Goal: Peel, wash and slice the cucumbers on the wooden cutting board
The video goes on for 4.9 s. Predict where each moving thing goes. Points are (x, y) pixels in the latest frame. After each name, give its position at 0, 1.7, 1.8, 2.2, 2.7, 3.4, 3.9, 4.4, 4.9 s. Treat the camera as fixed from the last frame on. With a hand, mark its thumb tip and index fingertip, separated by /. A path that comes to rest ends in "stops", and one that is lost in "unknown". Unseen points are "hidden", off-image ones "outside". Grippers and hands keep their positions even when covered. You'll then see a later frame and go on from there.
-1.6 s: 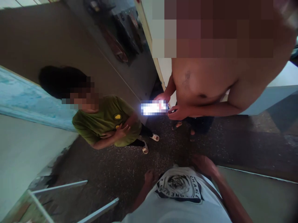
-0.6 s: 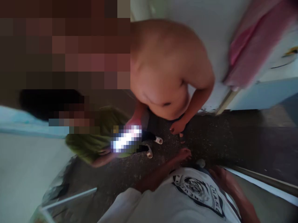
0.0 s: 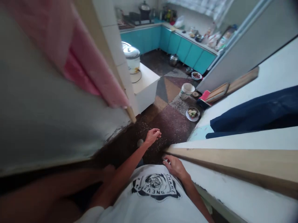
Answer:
white cigarette: (167, 161) (192, 64) (193, 63) (198, 69) (197, 63) (169, 36) (156, 38) (143, 40) hidden
left hand: (161, 131)/(159, 131) (184, 68)/(185, 68) (183, 65)/(184, 66) (186, 56)/(184, 59) (182, 50)/(180, 53) (171, 33)/(169, 37) (160, 26)/(160, 32) (144, 39)/(143, 41) (146, 50)/(148, 52)
right hand: (164, 162)/(164, 160) (191, 63)/(190, 67) (193, 62)/(193, 66) (199, 69)/(198, 70) (197, 61)/(196, 64) (169, 38)/(168, 38) (160, 29)/(158, 31) (150, 33)/(150, 36) (136, 33)/(136, 35)

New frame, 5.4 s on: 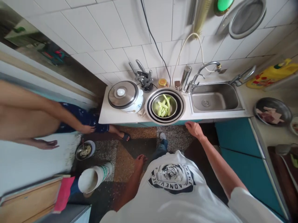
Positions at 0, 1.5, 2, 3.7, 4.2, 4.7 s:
small kitchen knife: hidden hidden hidden hidden (174, 103) (165, 114)
slender peeled cucumber: hidden (170, 98) (169, 106) (161, 111) (160, 111) (158, 112)
left hand: (144, 155)/(144, 154) (161, 97)/(163, 99) (170, 105)/(171, 108) (156, 117)/(156, 116) (155, 116)/(154, 116) (155, 118)/(153, 118)
right hand: (186, 124)/(184, 125) (174, 99)/(173, 99) (169, 115)/(165, 112) unknown

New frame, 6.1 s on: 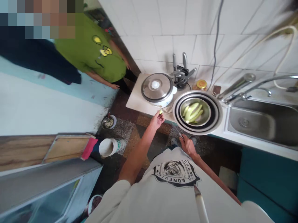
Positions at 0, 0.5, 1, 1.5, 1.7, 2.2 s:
small kitchen knife: (178, 131) (183, 134) (208, 134) (227, 132) (231, 133) (233, 131)
left hand: (160, 110)/(161, 113) (147, 110)/(149, 112) (177, 111)/(176, 115) (196, 118)/(196, 119) (195, 123)/(197, 124) (203, 108)/(200, 108)
right hand: (181, 138)/(179, 136) (184, 139)/(183, 137) (208, 142)/(205, 141) (229, 141)/(224, 139) (233, 141)/(228, 140) (237, 139)/(231, 139)

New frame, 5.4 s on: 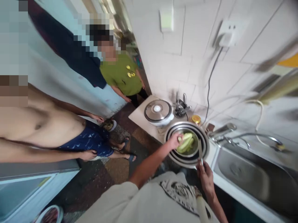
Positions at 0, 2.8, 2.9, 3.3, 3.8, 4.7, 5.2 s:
small kitchen knife: (201, 152) (171, 140) (175, 145) (179, 147) (186, 150) (198, 162) (197, 157)
curved peeled cucumber: hidden hidden hidden hidden hidden (183, 135) (180, 145)
left hand: (182, 131)/(184, 135) (168, 137)/(167, 136) (169, 137)/(167, 137) (167, 129)/(167, 129) (163, 122)/(164, 123) (182, 142)/(180, 139) (184, 140)/(181, 142)
right hand: (199, 162)/(197, 163) (172, 144)/(172, 146) (174, 146)/(174, 147) unknown

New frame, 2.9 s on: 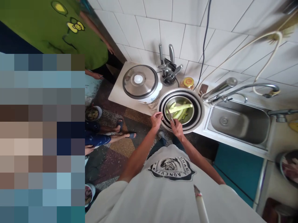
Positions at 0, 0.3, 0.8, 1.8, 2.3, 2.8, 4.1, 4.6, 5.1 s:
small kitchen knife: (171, 120) (176, 120) (184, 122) (196, 130) (196, 126) (193, 123) (204, 133) (204, 134) (208, 132)
curved peeled cucumber: hidden hidden hidden (180, 106) (181, 117) hidden (181, 111) hidden hidden
left hand: (163, 113)/(162, 113) (159, 105)/(160, 105) (153, 98)/(155, 100) (178, 114)/(175, 111) (180, 112)/(178, 115) unknown

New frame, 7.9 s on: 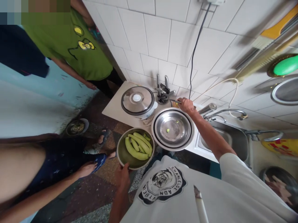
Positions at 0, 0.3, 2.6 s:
small steel bowl: (136, 149) (133, 151) (238, 142)
small kitchen knife: (174, 101) (171, 96) hidden
left hand: (128, 162)/(127, 161) (128, 166)/(126, 166) (227, 144)/(225, 143)

